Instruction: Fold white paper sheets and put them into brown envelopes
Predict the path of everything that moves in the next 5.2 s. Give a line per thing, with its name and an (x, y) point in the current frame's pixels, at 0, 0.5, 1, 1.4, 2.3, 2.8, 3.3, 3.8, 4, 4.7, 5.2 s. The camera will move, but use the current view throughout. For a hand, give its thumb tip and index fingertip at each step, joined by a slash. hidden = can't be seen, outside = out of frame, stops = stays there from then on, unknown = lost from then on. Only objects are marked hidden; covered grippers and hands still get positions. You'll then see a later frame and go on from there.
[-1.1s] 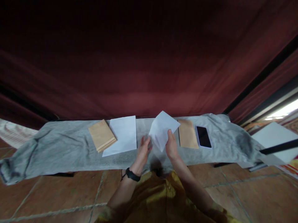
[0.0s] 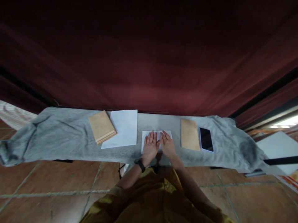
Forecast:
left hand: (156, 143)/(156, 135) (154, 143)/(150, 134) (158, 142)/(157, 135) (152, 139)/(148, 132) (156, 152)/(159, 145) (153, 151)/(156, 144) (146, 144)/(147, 136) (147, 146)/(148, 139) (158, 145)/(158, 136) (154, 142)/(156, 133) (156, 142)/(155, 133)
right hand: (161, 139)/(160, 134) (162, 137)/(163, 130) (161, 143)/(160, 135) (163, 143)/(166, 135) (163, 133)/(162, 130) (164, 134)/(162, 131) (159, 144)/(160, 137) (160, 145)/(160, 138) (161, 146)/(160, 138) (155, 140)/(155, 134) (165, 140)/(168, 133)

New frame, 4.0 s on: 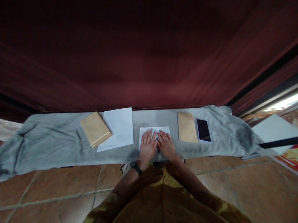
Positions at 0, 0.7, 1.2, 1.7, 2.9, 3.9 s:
left hand: (155, 142)/(155, 133) (151, 139)/(152, 130) (153, 138)/(152, 130) (153, 139)/(151, 131) (161, 138)/(158, 129) (151, 147)/(146, 138)
right hand: (158, 142)/(157, 134) (153, 137)/(152, 130) (162, 136)/(165, 129) (157, 147)/(158, 138) (163, 148)/(165, 139) (155, 139)/(156, 131)

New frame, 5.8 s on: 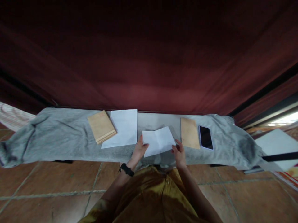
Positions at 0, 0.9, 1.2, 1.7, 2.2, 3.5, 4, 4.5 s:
right hand: (173, 145)/(174, 141) (160, 142)/(159, 135) (163, 141)/(165, 133) (165, 142)/(167, 134) (164, 142)/(167, 134) (164, 141)/(167, 134) (162, 140)/(163, 133) (156, 142)/(155, 135)

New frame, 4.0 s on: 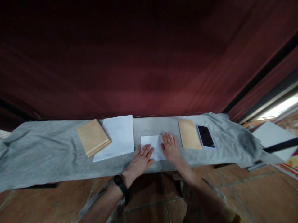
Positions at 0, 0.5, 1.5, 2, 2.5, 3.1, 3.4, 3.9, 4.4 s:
left hand: (152, 160)/(153, 150) (158, 148)/(153, 139) (155, 147)/(153, 138) (154, 148)/(149, 139) (155, 153)/(153, 142) (151, 150)/(147, 140) (155, 147)/(154, 139) (153, 146)/(148, 137) (154, 146)/(147, 138)
right hand: (162, 144)/(162, 136) (155, 147)/(154, 139) (163, 146)/(164, 137) (162, 149)/(165, 140) (163, 151)/(166, 141) (162, 152)/(164, 142) (158, 148)/(157, 140) (163, 145)/(165, 137) (171, 143)/(173, 140)

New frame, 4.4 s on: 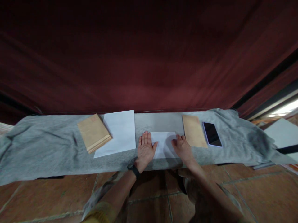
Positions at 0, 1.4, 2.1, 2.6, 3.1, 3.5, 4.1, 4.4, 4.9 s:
folded white paper sheet: (161, 144) (159, 141) (159, 136) (159, 138) stops
left hand: (156, 143)/(149, 134) (155, 146)/(160, 143) (152, 142)/(152, 140) (150, 142)/(145, 129) (149, 143)/(150, 135) (149, 143)/(150, 137) (151, 142)/(151, 136) (165, 143)/(161, 134) (158, 142)/(151, 133)
right hand: (174, 141)/(176, 137) (167, 156)/(161, 152) (171, 137)/(171, 128) unknown

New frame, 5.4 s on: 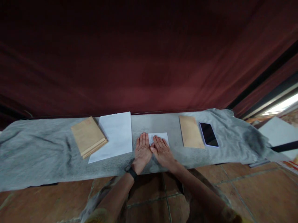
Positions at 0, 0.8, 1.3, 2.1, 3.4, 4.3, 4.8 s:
left hand: (151, 144)/(147, 135) (159, 148)/(156, 137) (157, 146)/(153, 136) (157, 147)/(154, 137) (146, 139)/(143, 134) (146, 145)/(143, 131) (150, 146)/(151, 137)
right hand: (153, 148)/(154, 138) (162, 145)/(163, 135) (164, 145)/(165, 136) (160, 148)/(159, 138) (155, 153)/(156, 142) (168, 140)/(168, 136) (168, 143)/(166, 135)

